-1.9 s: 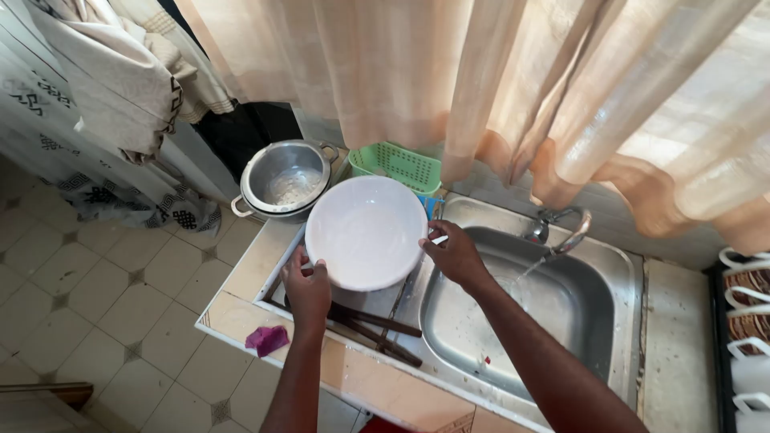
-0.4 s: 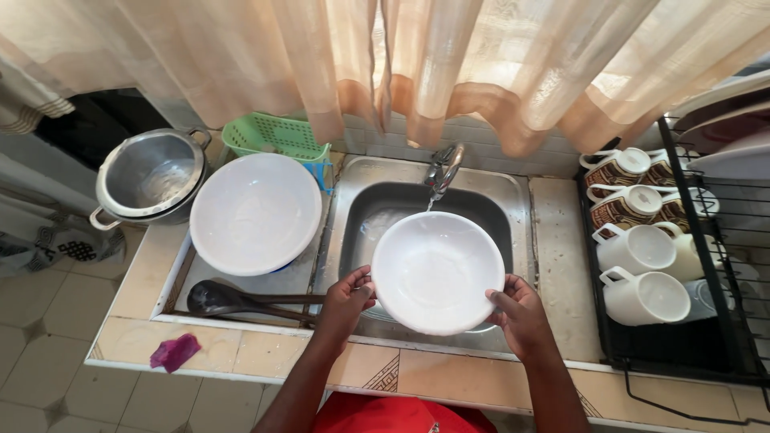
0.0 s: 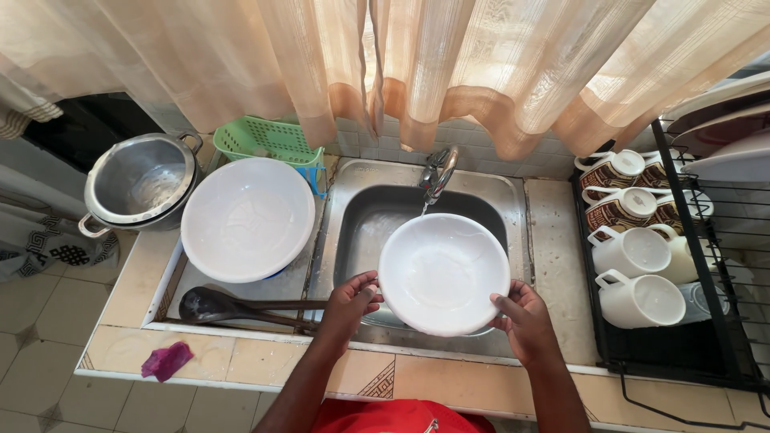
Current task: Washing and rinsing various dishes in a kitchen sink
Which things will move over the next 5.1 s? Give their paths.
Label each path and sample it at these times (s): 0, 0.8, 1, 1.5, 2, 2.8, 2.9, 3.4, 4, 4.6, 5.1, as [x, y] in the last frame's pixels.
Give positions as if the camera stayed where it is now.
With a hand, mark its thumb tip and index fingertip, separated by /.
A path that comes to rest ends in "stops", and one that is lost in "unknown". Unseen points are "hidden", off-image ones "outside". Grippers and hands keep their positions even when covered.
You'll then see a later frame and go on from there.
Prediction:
white deep plate: [444, 274] [466, 243] [471, 229] [423, 239] [453, 244] [427, 262] [427, 260] [433, 265] [442, 241] [411, 244] [405, 238]
left hand: [371, 288]/[377, 273] [368, 282]/[373, 273] [362, 283]/[368, 275] [361, 285]/[366, 278] [361, 289]/[366, 282] [356, 289]/[361, 282] [357, 288]/[362, 281] [358, 288]/[363, 282] [359, 289]/[364, 282] [352, 290]/[357, 283] [352, 292]/[357, 285]
right hand: [495, 297]/[501, 287] [508, 275]/[519, 268] [512, 263]/[521, 255] [471, 258]/[471, 251] [501, 264]/[510, 253] [477, 272]/[480, 262] [477, 269]/[479, 261] [479, 271]/[486, 260] [487, 267]/[494, 258] [459, 261]/[459, 254] [452, 257]/[447, 252]

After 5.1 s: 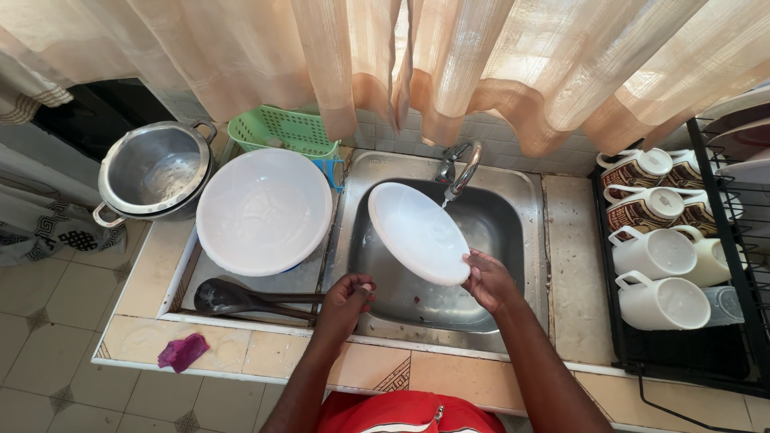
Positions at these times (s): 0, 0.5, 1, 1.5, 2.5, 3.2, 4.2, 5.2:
white deep plate: [419, 233] [436, 255] [463, 250] [448, 218] [436, 244] [449, 221] stops
left hand: [368, 288]/[371, 281] [373, 290]/[377, 282] [388, 284]/[390, 277] [385, 286]/[388, 278] [411, 292]/[411, 283] [437, 231]/[449, 225] [415, 214]/[426, 212] [412, 207]/[430, 208]
right hand: [466, 254]/[461, 248] [480, 268]/[485, 263] [493, 279]/[505, 273] [491, 251]/[499, 243] [486, 251]/[488, 247] [435, 271]/[441, 263] [415, 245]/[415, 219] [416, 239]/[417, 215]

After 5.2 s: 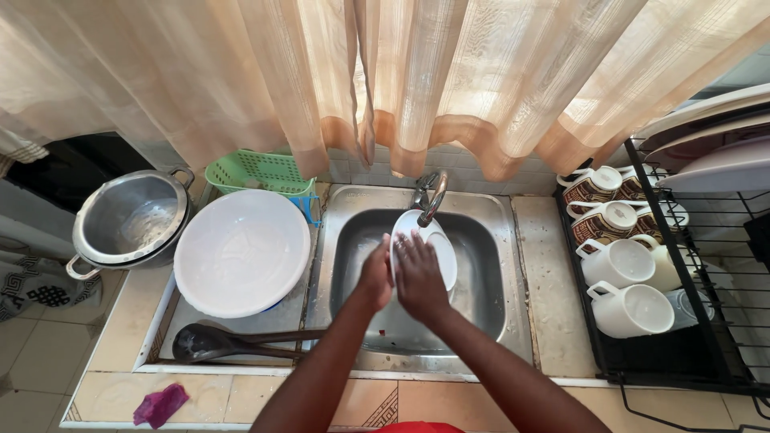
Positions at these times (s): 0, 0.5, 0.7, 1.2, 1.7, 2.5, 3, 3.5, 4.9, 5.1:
white deep plate: [428, 250] [421, 278] [416, 271] [416, 255] [427, 250] [400, 257] [393, 247] [401, 236] [421, 267] [418, 261]
left hand: [388, 236]/[406, 236] [394, 252]/[407, 251] [388, 260]/[398, 259] [356, 241]/[360, 239] [379, 241]/[374, 229] [390, 260]/[362, 235] [382, 258]/[354, 232] [398, 251]/[364, 226] [376, 243]/[388, 244] [367, 234]/[384, 238]
right hand: [395, 267]/[394, 244] [408, 235]/[411, 231] [424, 226]/[433, 229] [467, 237]/[452, 237] [481, 234]/[464, 238] [453, 243]/[436, 237] [443, 230]/[426, 225] [452, 227]/[435, 219] [435, 223]/[445, 211] [414, 226]/[410, 209]

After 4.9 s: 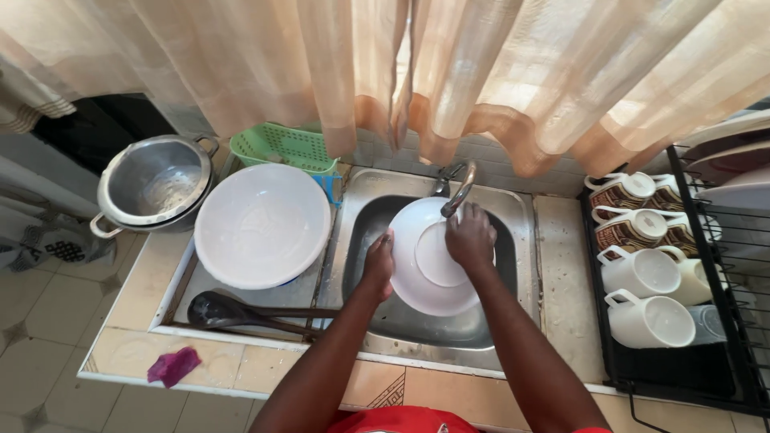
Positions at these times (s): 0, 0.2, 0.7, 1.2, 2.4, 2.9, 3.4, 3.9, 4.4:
white deep plate: [436, 257] [433, 250] [439, 244] [419, 258] [424, 253] [421, 249] [432, 242] [445, 267] [417, 259]
left hand: [393, 229]/[405, 231] [385, 218]/[402, 224] [384, 218]/[405, 226] [391, 229]/[408, 240] [378, 228]/[399, 233] [362, 234]/[379, 234] [377, 239]/[387, 241] [391, 243]/[402, 249] [358, 250]/[359, 252]
right hand: [453, 215]/[464, 203] [433, 215]/[430, 198] [401, 263]/[396, 237] [425, 209]/[444, 217] [412, 237]/[446, 220] [457, 228]/[471, 229] [481, 231]/[482, 220] [496, 260]/[494, 252] [461, 234]/[459, 233]

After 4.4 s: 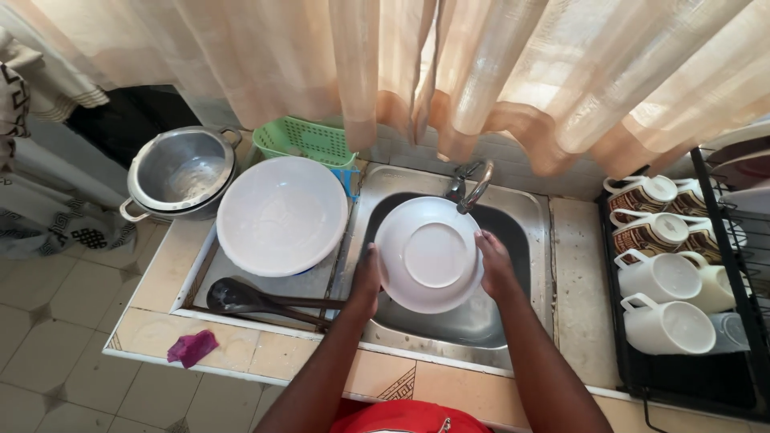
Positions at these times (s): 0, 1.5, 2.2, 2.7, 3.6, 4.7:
white deep plate: [431, 255] [451, 262] [428, 240] [450, 243] [475, 271] hidden
left hand: [372, 243]/[373, 246] [393, 249]/[396, 261] [382, 240]/[373, 225] [390, 247]/[390, 239] [403, 280]/[394, 260] [382, 283]/[388, 279]
right hand: [475, 232]/[473, 232] [502, 249]/[501, 252] [478, 254]/[481, 237] [503, 237]/[504, 229] [511, 266]/[520, 251] unknown

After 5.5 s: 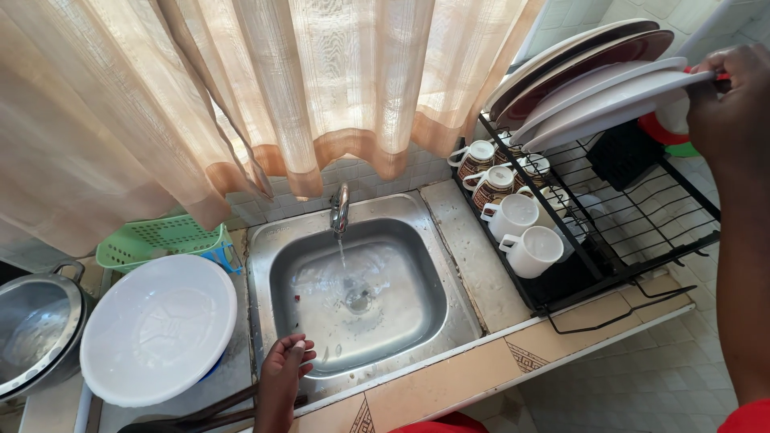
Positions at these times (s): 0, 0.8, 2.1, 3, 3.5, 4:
white deep plate: [617, 109] [519, 141] stops
white deep plate: [159, 330] [159, 330] [177, 313] [369, 294] [384, 290] [391, 269]
left hand: [299, 345]/[305, 338] [292, 354]/[293, 346] [139, 396]/[127, 394] [321, 330]/[328, 326] [331, 327]/[331, 312] [326, 332]/[332, 320]
right hand: [693, 71]/[699, 73] [571, 156]/[556, 167] [262, 310]/[260, 289] [417, 303]/[418, 293] [431, 301]/[435, 290] [434, 291]/[442, 280]

